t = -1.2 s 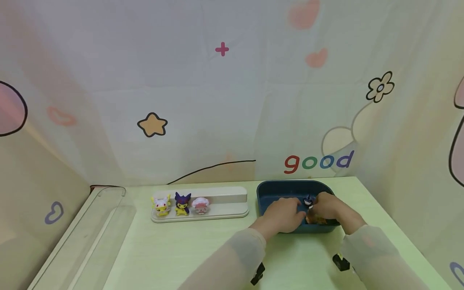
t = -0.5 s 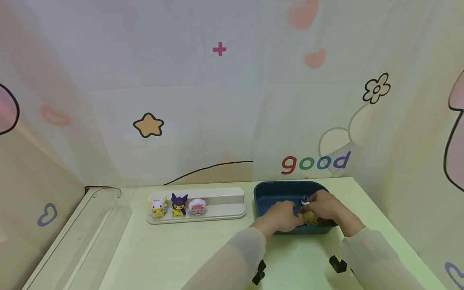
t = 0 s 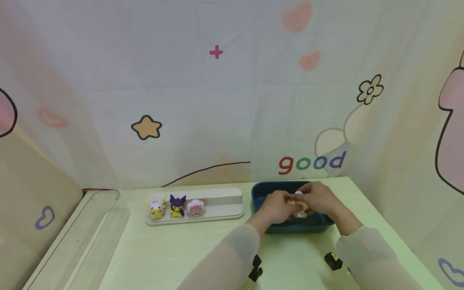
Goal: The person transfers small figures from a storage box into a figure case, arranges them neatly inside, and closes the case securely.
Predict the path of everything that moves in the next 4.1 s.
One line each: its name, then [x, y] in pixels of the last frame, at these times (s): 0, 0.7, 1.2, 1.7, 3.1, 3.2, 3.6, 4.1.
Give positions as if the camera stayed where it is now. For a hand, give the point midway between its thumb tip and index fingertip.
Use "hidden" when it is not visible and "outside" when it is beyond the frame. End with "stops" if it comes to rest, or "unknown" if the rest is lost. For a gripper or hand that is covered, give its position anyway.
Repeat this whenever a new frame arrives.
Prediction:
orange and cream figure with white hat: [299, 206] [275, 193] [245, 194] [224, 200] [217, 206] stops
left hand: [295, 200] [275, 189] [249, 190] [228, 198] [217, 201] [217, 201] [218, 200] [220, 195]
right hand: [292, 194] [276, 179] [247, 182] [225, 189] [216, 193] [216, 193] [218, 193] [223, 191]

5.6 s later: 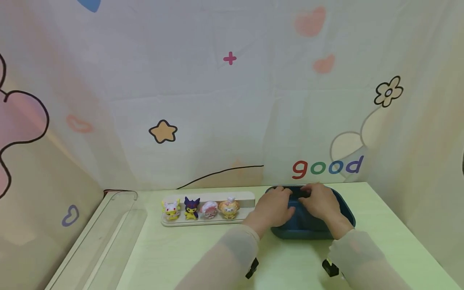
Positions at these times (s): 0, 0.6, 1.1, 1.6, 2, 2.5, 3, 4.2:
small dark blue and white figure: hidden [316, 205] [313, 204] [309, 195] [296, 189] [275, 188] [255, 197] [251, 211]
left hand: [291, 197] [304, 204] [308, 206] [304, 194] [295, 187] [279, 185] [257, 196] [248, 206]
right hand: [298, 191] [311, 199] [310, 198] [303, 189] [292, 184] [276, 182] [256, 192] [249, 206]

